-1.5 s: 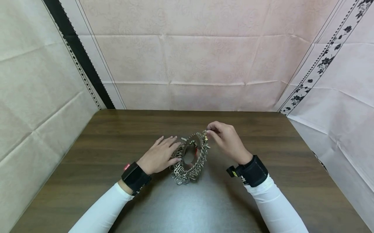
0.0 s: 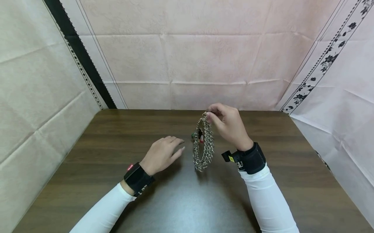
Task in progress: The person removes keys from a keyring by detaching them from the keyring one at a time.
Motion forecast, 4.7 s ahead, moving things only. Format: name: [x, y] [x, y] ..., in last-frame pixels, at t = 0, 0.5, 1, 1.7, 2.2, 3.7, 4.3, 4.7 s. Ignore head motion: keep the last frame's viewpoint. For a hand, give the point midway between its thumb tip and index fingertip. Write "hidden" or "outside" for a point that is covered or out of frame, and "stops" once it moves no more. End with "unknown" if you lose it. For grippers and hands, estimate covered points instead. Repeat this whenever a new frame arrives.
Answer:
large metal key organizer ring with many small rings and tags: [202, 142] [203, 145] [200, 144] [198, 143] [198, 143] [197, 128] [198, 124] [200, 126]
left hand: [183, 146] [200, 148] [197, 147] [189, 148] [185, 141] [181, 129] [181, 129] [184, 132]
right hand: [206, 113] [204, 114] [204, 115] [201, 118] [203, 117] [211, 118] [202, 123] [202, 118]

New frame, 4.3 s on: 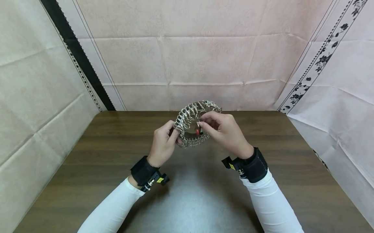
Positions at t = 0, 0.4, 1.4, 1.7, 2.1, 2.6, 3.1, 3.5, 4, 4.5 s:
large metal key organizer ring with many small rings and tags: [196, 124] [197, 126] [197, 127] [199, 131] [203, 136] [204, 139] [202, 143] [199, 145] [197, 150] [198, 155]
red key tag: hidden hidden hidden hidden [216, 131] [216, 135] [213, 136] [211, 137] hidden hidden
left hand: [179, 129] [182, 132] [181, 131] [184, 133] [187, 136] [187, 140] [189, 148] [189, 154] [185, 134] [194, 129]
right hand: [199, 123] [199, 118] [207, 116] [212, 113] [215, 112] [214, 114] [211, 115] [208, 117] [203, 121] [199, 123]

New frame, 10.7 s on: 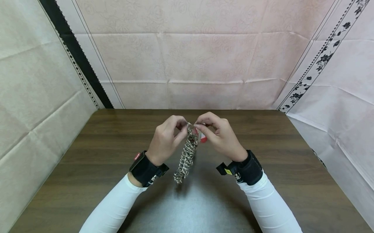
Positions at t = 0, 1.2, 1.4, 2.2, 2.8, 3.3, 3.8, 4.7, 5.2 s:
large metal key organizer ring with many small rings and tags: [187, 156] [185, 155] [185, 157] [188, 159] [189, 162] [186, 160] [186, 156] [188, 152] [193, 147]
red key tag: [202, 137] [202, 138] [203, 138] [203, 138] [203, 137] [196, 139] [190, 130] hidden hidden
left hand: [183, 124] [186, 127] [187, 128] [192, 132] [191, 134] [186, 132] [184, 128] [188, 123] [191, 118]
right hand: [195, 126] [196, 125] [197, 126] [195, 127] [194, 127] [193, 127] [189, 134] [192, 125] [195, 120]

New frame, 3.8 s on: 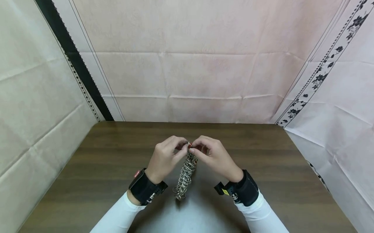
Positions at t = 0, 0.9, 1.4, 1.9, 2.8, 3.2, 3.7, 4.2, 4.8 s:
large metal key organizer ring with many small rings and tags: [186, 173] [189, 169] [193, 163] [194, 162] [194, 162] [195, 163] [193, 163] [195, 165] [196, 166]
red key tag: [191, 147] hidden hidden [193, 133] [193, 130] [193, 134] [194, 133] [194, 132] [196, 138]
left hand: [185, 145] [189, 139] [191, 134] [190, 134] [189, 135] [191, 137] [190, 136] [192, 138] [192, 140]
right hand: [189, 150] [193, 141] [196, 135] [195, 135] [196, 135] [196, 135] [195, 137] [194, 139] [197, 139]

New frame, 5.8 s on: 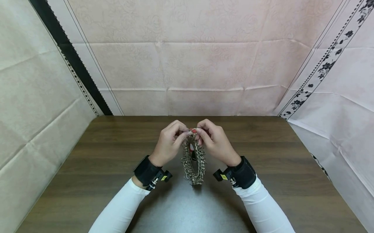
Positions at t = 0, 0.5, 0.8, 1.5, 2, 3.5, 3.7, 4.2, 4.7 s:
large metal key organizer ring with many small rings and tags: [194, 161] [193, 161] [191, 161] [190, 159] [189, 159] [195, 161] [195, 160] [198, 158] [201, 156]
red key tag: [194, 131] [194, 131] [194, 130] [191, 140] hidden hidden [190, 140] [189, 140] [181, 138]
left hand: [188, 134] [191, 136] [191, 135] [191, 134] [191, 135] [190, 135] [190, 134] [186, 132] [178, 129]
right hand: [195, 131] [195, 130] [195, 131] [196, 134] [196, 135] [196, 131] [196, 131] [198, 130] [202, 129]

